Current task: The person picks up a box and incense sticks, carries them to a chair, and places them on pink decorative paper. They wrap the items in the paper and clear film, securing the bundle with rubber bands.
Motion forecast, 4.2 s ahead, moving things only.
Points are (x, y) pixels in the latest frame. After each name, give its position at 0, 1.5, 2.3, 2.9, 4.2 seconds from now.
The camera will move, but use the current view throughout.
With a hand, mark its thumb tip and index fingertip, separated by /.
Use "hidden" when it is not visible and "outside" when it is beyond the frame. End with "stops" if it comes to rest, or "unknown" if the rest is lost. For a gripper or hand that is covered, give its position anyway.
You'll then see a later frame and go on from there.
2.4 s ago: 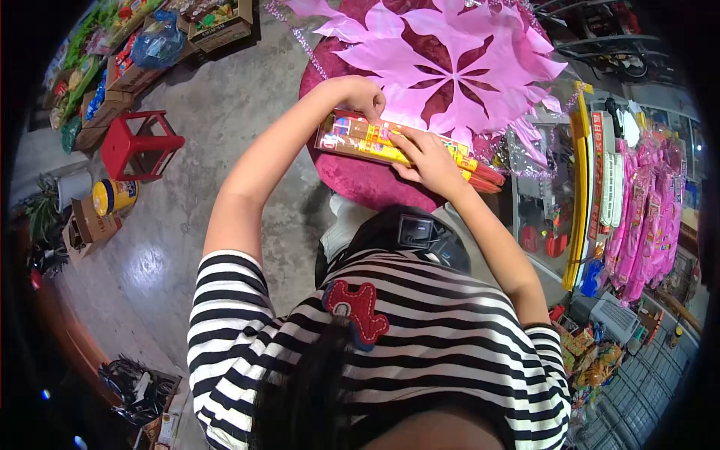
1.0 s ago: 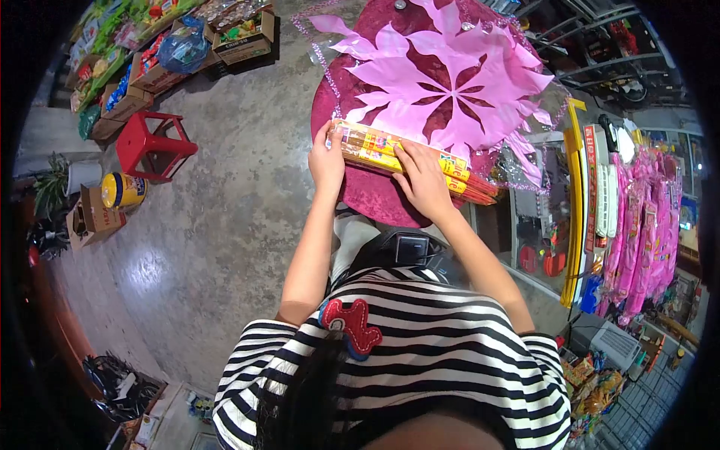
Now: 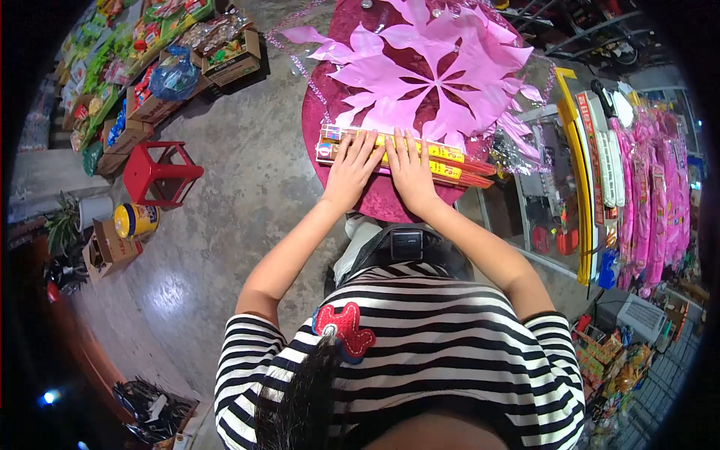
yellow incense packs bunched with a long box: (403, 159) (404, 173) (379, 192) (380, 182) (388, 180)
clear wrapping film with pink flower pattern: (434, 83) (422, 113) (413, 140) stops
left hand: (369, 168)/(382, 144) (364, 192)/(375, 157) (366, 186)/(373, 158) (379, 195)/(397, 157) (380, 200)/(393, 156)
right hand: (394, 163)/(390, 137) (406, 187)/(395, 154) (401, 200)/(396, 168) (404, 183)/(401, 159) (411, 176)/(408, 153)

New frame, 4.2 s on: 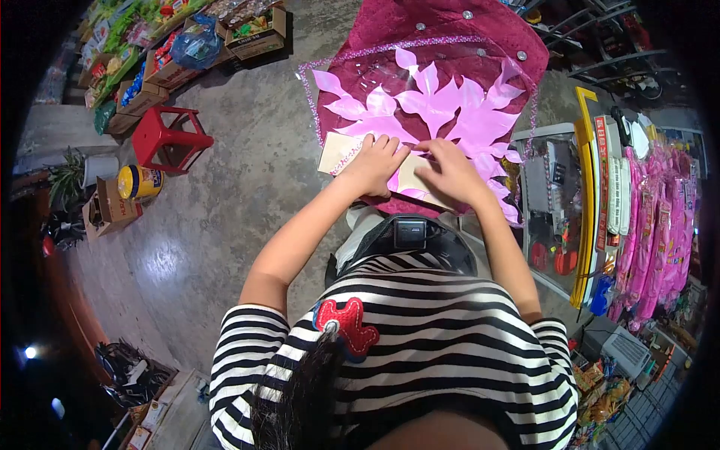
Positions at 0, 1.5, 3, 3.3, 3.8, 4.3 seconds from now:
yellow incense packs bunched with a long box: (396, 172) (411, 147) (424, 144) (423, 145) (424, 144) (422, 157)
clear wrapping film with pink flower pattern: (428, 133) (432, 132) (448, 138) (445, 136) (442, 133) (437, 141)
left hand: (386, 191)/(404, 149) (400, 157)/(424, 125) (392, 155)/(418, 115) (395, 158)/(421, 117) (445, 181)/(448, 133) (442, 189)/(447, 146)
right hand: (420, 171)/(420, 148) (426, 173)/(427, 130) (428, 171)/(445, 130) (429, 169)/(443, 132) (504, 87)/(526, 83) (514, 71)/(518, 75)

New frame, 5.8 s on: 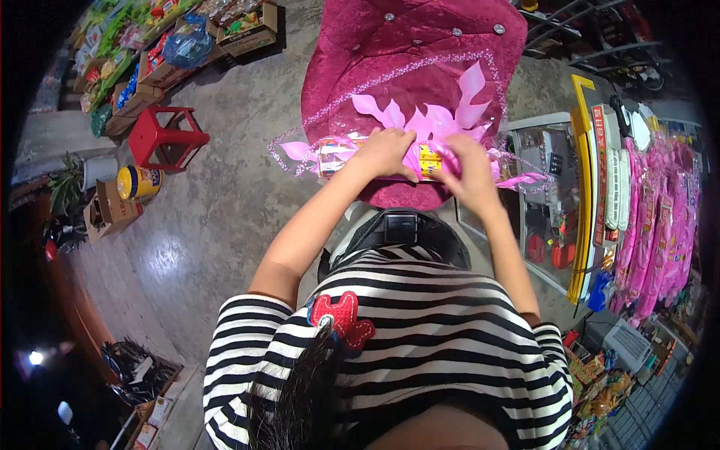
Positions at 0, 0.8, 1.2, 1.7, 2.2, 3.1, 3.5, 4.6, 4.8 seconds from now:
yellow incense packs bunched with a long box: (407, 159) (411, 155) (410, 179) (411, 160) (410, 139) (412, 124) (413, 148) (396, 125) (398, 128)
clear wrapping film with pink flower pattern: (421, 142) (420, 140) (415, 172) (415, 155) (414, 136) (414, 123) (415, 148) (399, 125) (400, 128)
left hand: (414, 182)/(412, 136) (387, 169)/(413, 144) (385, 197)/(403, 162) (393, 150)/(394, 131) (410, 160)/(404, 124) (387, 137)/(405, 103) (384, 163)/(398, 121) (335, 115)/(326, 96) (264, 132)/(243, 129)
right hand: (446, 167)/(456, 133) (423, 178)/(423, 138) (423, 196)/(418, 159) (428, 139)/(430, 136) (425, 140)/(430, 129) (419, 113)/(430, 113) (417, 127)/(426, 126) (404, 133)/(407, 112) (403, 133)/(407, 112)

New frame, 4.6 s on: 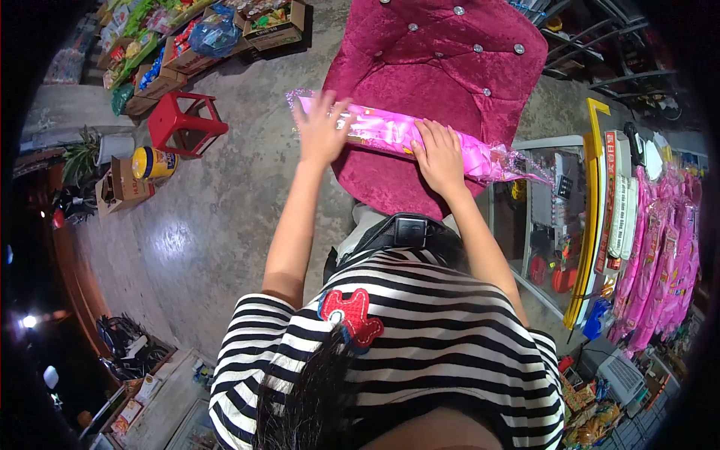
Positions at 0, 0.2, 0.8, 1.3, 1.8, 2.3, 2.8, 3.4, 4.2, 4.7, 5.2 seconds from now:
yellow incense packs bunched with a long box: (407, 135) (407, 138) (407, 139) (415, 141) (434, 145) (434, 149) (434, 157) (471, 221) hidden hidden hidden
clear wrapping film with pink flower pattern: (409, 135) (410, 138) (409, 139) (417, 141) (437, 146) (437, 150) (436, 157) (477, 221) hidden hidden hidden
left hand: (350, 119)/(344, 100) (281, 129)/(260, 124) (342, 127)/(343, 128) (325, 112)/(329, 119) (403, 153)/(389, 114) (434, 171)/(459, 138) (469, 194)/(510, 167) (499, 262)/(526, 261) (566, 334)/(565, 332) (595, 347)/(592, 347) (630, 315)/(629, 315)
right hand: (415, 143)/(420, 122) (414, 143)/(420, 123) (415, 142)/(422, 122) (413, 144)/(421, 124) (448, 182)/(455, 141) (515, 184)/(517, 172) (386, 324)/(389, 324) (381, 360)/(379, 355) (466, 383)/(464, 379) (547, 384)/(544, 383) (585, 362)/(583, 362)

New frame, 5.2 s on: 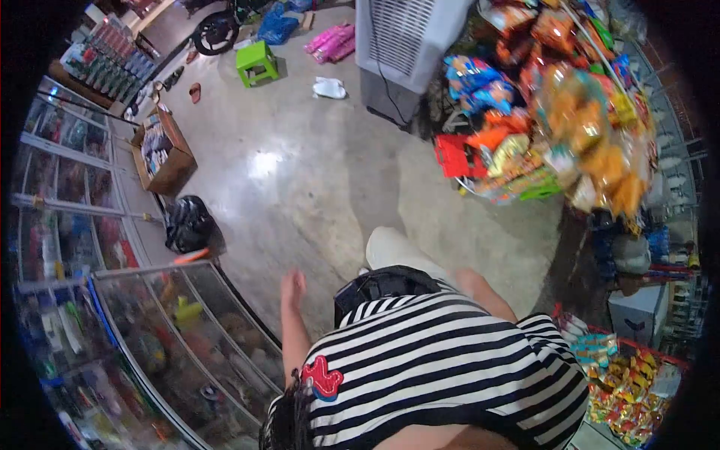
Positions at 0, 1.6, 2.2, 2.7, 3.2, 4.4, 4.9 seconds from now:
left hand: (296, 274)/(299, 276) outside outside outside outside (344, 99)/(348, 107) (378, 136)/(383, 138)
right hand: (451, 280)/(451, 278) outside outside outside outside (208, 64)/(207, 67) (249, 217)/(248, 220)

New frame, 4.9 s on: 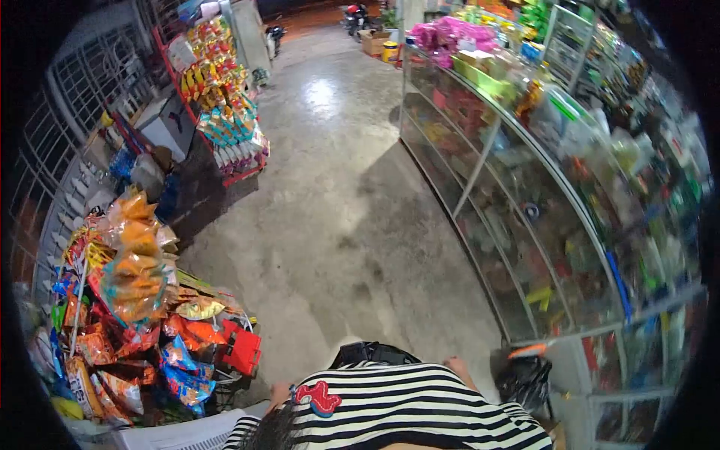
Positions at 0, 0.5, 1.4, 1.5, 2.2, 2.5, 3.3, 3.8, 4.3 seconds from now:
small bunch of rubber bands: hidden hidden (362, 48) (365, 42) (409, 32) (425, 41) hidden hidden hidden
left hand: (297, 389)/(294, 387) (306, 225)/(304, 224) (361, 47)/(364, 45) (364, 41)/(366, 39) (400, 28)/(403, 28) (407, 36)/(409, 38) (424, 45)/(435, 41) stops
right hand: (447, 366)/(449, 364) (405, 178)/(406, 179) (365, 49)/(364, 50) (367, 42)/(367, 44) (410, 30)/(411, 32) (424, 39)/(425, 42) (427, 40)/(434, 39) (433, 49)/(435, 50) (433, 62)/(434, 64)

